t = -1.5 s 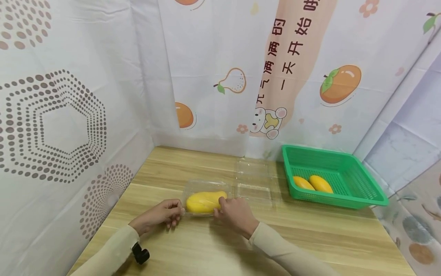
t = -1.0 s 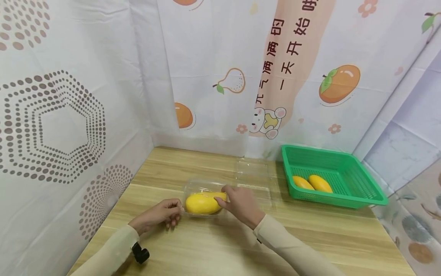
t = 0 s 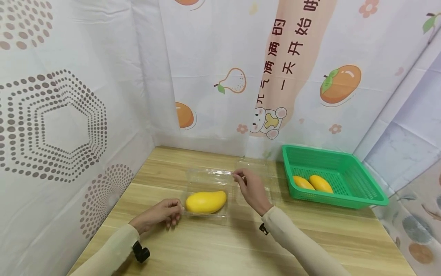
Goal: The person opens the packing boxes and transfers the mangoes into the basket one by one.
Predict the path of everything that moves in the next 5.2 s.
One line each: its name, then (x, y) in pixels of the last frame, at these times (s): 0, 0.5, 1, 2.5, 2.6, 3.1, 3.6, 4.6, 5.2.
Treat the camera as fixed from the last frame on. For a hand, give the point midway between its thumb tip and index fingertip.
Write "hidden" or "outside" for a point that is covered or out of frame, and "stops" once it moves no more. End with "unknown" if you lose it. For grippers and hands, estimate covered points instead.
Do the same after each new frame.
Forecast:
right hand: (231, 176) (229, 171) (227, 173) (230, 187) (230, 187) (229, 186) (220, 186) (203, 204) (202, 205)

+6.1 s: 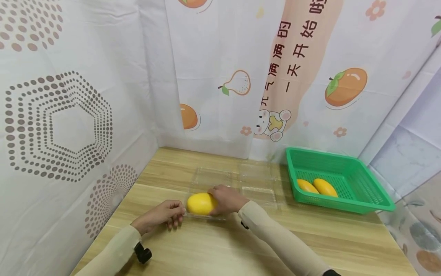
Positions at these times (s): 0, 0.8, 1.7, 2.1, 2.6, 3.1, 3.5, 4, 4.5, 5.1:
yellow mango: (205, 203) (205, 203) (208, 198) (211, 195) (216, 191) (221, 188) (227, 186) (232, 182) (242, 179) (251, 176)
right hand: (206, 207) (207, 207) (210, 202) (213, 199) (218, 195) (222, 192) (228, 189) (235, 187) (244, 183) (253, 181)

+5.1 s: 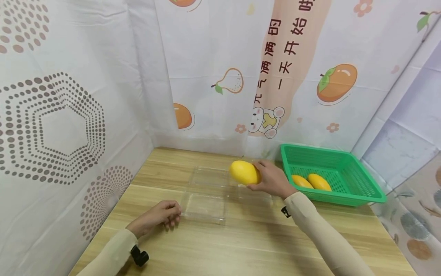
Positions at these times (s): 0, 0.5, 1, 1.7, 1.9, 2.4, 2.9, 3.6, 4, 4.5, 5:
yellow mango: (246, 173) (253, 170) (259, 169) (269, 167) (272, 167) (278, 165) (283, 164) (295, 164) (302, 165) (308, 164) (317, 167)
right hand: (248, 178) (255, 175) (262, 173) (273, 172) (275, 171) (282, 171) (287, 169) (299, 171) (305, 172) (311, 172) (321, 176)

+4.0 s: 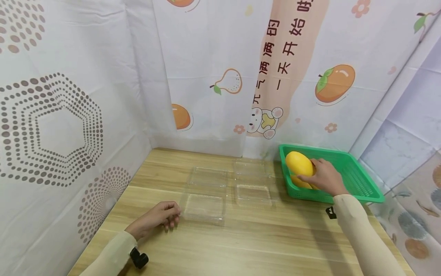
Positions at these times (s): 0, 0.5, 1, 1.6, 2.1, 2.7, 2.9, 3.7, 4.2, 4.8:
yellow mango: (300, 165) (307, 165) (316, 167) (323, 168) (331, 169) (338, 173) (340, 174) (341, 177) (338, 179) (334, 181)
right hand: (304, 172) (310, 172) (319, 176) (327, 179) (333, 181) (342, 184) (343, 186) (346, 190) (344, 192) (346, 187)

